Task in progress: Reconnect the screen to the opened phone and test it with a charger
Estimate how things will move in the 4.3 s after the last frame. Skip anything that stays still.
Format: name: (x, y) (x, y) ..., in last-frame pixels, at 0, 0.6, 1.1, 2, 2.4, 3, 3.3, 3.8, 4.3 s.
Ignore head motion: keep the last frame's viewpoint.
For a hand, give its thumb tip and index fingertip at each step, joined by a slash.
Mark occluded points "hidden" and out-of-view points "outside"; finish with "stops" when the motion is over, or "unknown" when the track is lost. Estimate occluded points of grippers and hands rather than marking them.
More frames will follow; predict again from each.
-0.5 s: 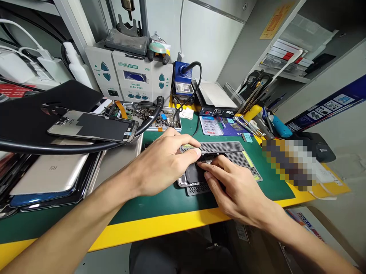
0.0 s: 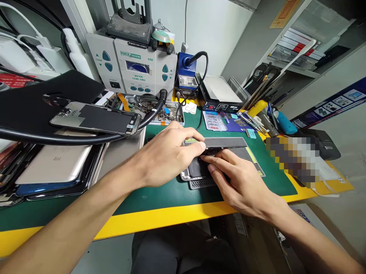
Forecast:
right hand: (213, 170)/(201, 161) (214, 171)/(203, 165) (211, 171)/(203, 171) (213, 170)/(209, 174) (214, 172)/(206, 171) (214, 170)/(209, 172) (211, 174)/(211, 176) (210, 175)/(214, 179) (214, 171)/(204, 165)

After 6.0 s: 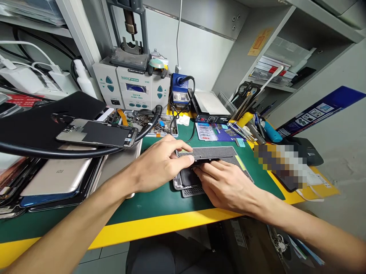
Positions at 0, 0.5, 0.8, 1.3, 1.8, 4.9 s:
black replacement screen with printed film: (198, 161) (200, 161) (199, 161) (205, 162) (199, 172) (207, 168)
opened phone body: (192, 177) (195, 177) (194, 177) (203, 179) (202, 184) hidden
left hand: (198, 156)/(194, 154) (201, 157)/(195, 155) (198, 157)/(193, 154) (198, 167)/(194, 155) (184, 185)/(197, 159) unknown
right hand: (203, 181)/(201, 182) (210, 181)/(198, 173) (206, 179)/(195, 174) (230, 190)/(221, 179) (217, 188)/(214, 148) (216, 181)/(221, 144)

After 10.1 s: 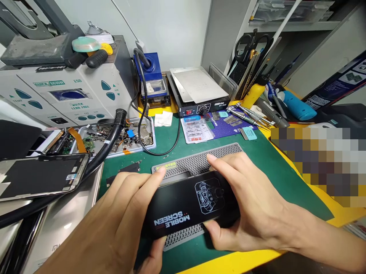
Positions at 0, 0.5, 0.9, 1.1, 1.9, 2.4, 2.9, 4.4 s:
black replacement screen with printed film: (190, 204) (190, 204) (190, 204) (191, 204) (182, 207) (187, 203) stops

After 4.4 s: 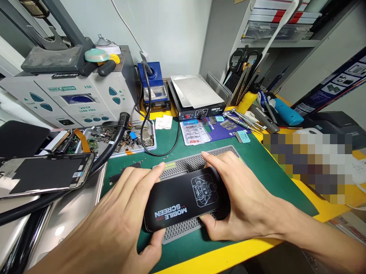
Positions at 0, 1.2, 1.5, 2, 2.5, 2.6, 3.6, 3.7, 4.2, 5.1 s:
black replacement screen with printed film: (184, 198) (185, 196) (188, 198) (188, 198) (188, 198) (188, 198) (188, 198) (188, 198) (188, 198) (196, 195)
opened phone body: hidden (190, 217) (198, 220) (198, 220) (198, 220) (198, 220) (198, 220) (198, 220) (198, 220) (205, 216)
left hand: (147, 215)/(160, 170) (146, 217)/(164, 169) (132, 199)/(152, 167) (135, 187)/(143, 171) (213, 162)/(213, 153) (207, 162)/(213, 154) (177, 160)/(211, 155) (178, 160)/(212, 156) (198, 221)/(188, 157) (190, 215)/(195, 167)
right hand: (209, 210)/(201, 157) (240, 173)/(222, 144) (238, 154)/(221, 148) (243, 143)/(240, 159) (218, 173)/(192, 184) (212, 175)/(185, 187) (212, 171)/(186, 187) (212, 170)/(186, 185) (216, 148)/(204, 152) (208, 156)/(212, 170)

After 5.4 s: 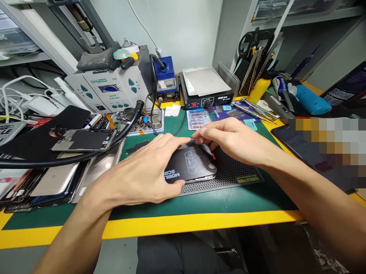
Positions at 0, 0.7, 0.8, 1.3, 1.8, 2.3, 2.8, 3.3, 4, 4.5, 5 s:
opened phone body: (191, 180) hidden hidden hidden (184, 150) hidden hidden hidden (186, 179) stops
left hand: (181, 180)/(192, 144) (168, 188)/(175, 147) (168, 188)/(175, 147) (165, 182)/(175, 145) (162, 182)/(174, 149) (165, 181)/(176, 152) (166, 182)/(177, 154) (166, 183)/(177, 154) (168, 183)/(177, 154) (178, 181)/(183, 150) (179, 178)/(186, 151)
right hand: (198, 135)/(197, 145) (196, 125)/(196, 144) (194, 129)/(194, 145) (199, 145)/(193, 148) (209, 151)/(199, 147) (213, 148)/(209, 152) (217, 155)/(215, 162) (217, 154)/(217, 162) (216, 159)/(210, 154) (219, 162)/(211, 155) (222, 162)/(209, 155)

